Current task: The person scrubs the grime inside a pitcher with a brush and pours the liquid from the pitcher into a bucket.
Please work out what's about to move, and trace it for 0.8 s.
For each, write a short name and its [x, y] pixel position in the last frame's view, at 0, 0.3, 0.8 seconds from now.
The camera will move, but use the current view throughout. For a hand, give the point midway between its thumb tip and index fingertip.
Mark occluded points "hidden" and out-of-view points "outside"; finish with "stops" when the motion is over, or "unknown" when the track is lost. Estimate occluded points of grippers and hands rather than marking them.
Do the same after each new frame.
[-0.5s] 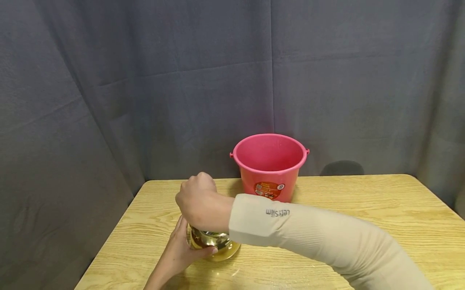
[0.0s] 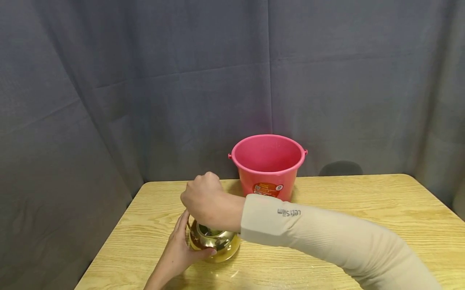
right hand: [203, 201] [205, 199] [214, 198]

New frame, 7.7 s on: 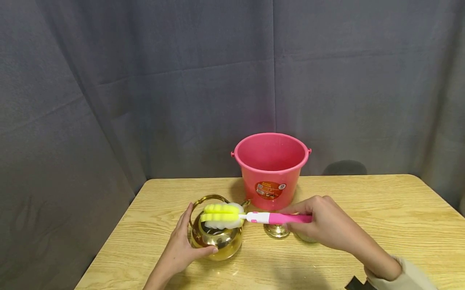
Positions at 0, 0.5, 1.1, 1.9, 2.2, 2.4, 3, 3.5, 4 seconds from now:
yellow sponge brush with pink handle: hidden [260, 227] [267, 222] [332, 201] [359, 192] [373, 187] [376, 188] [366, 193] [363, 200]

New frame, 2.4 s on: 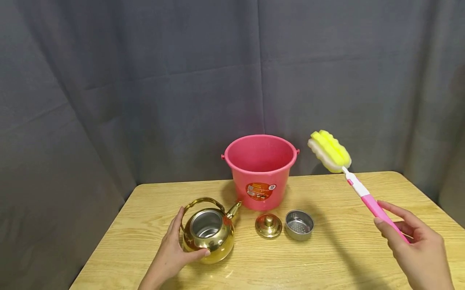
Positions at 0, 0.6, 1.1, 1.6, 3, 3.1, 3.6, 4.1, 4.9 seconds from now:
yellow sponge brush with pink handle: [357, 185] [361, 185] [352, 190] [350, 198] [344, 208] stops
right hand: [367, 207] [365, 203] [358, 204] [355, 207] [344, 219] [344, 219] [344, 222] [343, 224] [329, 207]

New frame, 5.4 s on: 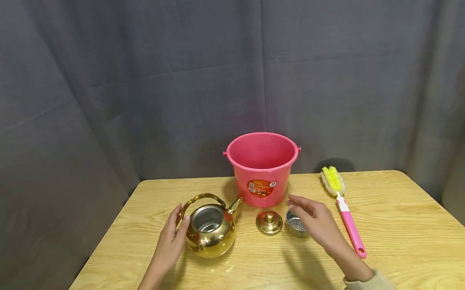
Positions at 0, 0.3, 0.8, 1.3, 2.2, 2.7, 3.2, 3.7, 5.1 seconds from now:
gold metal teapot: [211, 230] [211, 230] [210, 231] [210, 230] [209, 233] [210, 233] [210, 234] [207, 229] [217, 208]
left hand: [188, 205] [185, 207] [190, 213] [191, 214] [190, 215] [190, 215] [191, 216] [189, 213] [197, 188]
right hand: [287, 197] [258, 202] [232, 204] [226, 209] [227, 212] [227, 212] [228, 213] [227, 208] [242, 191]

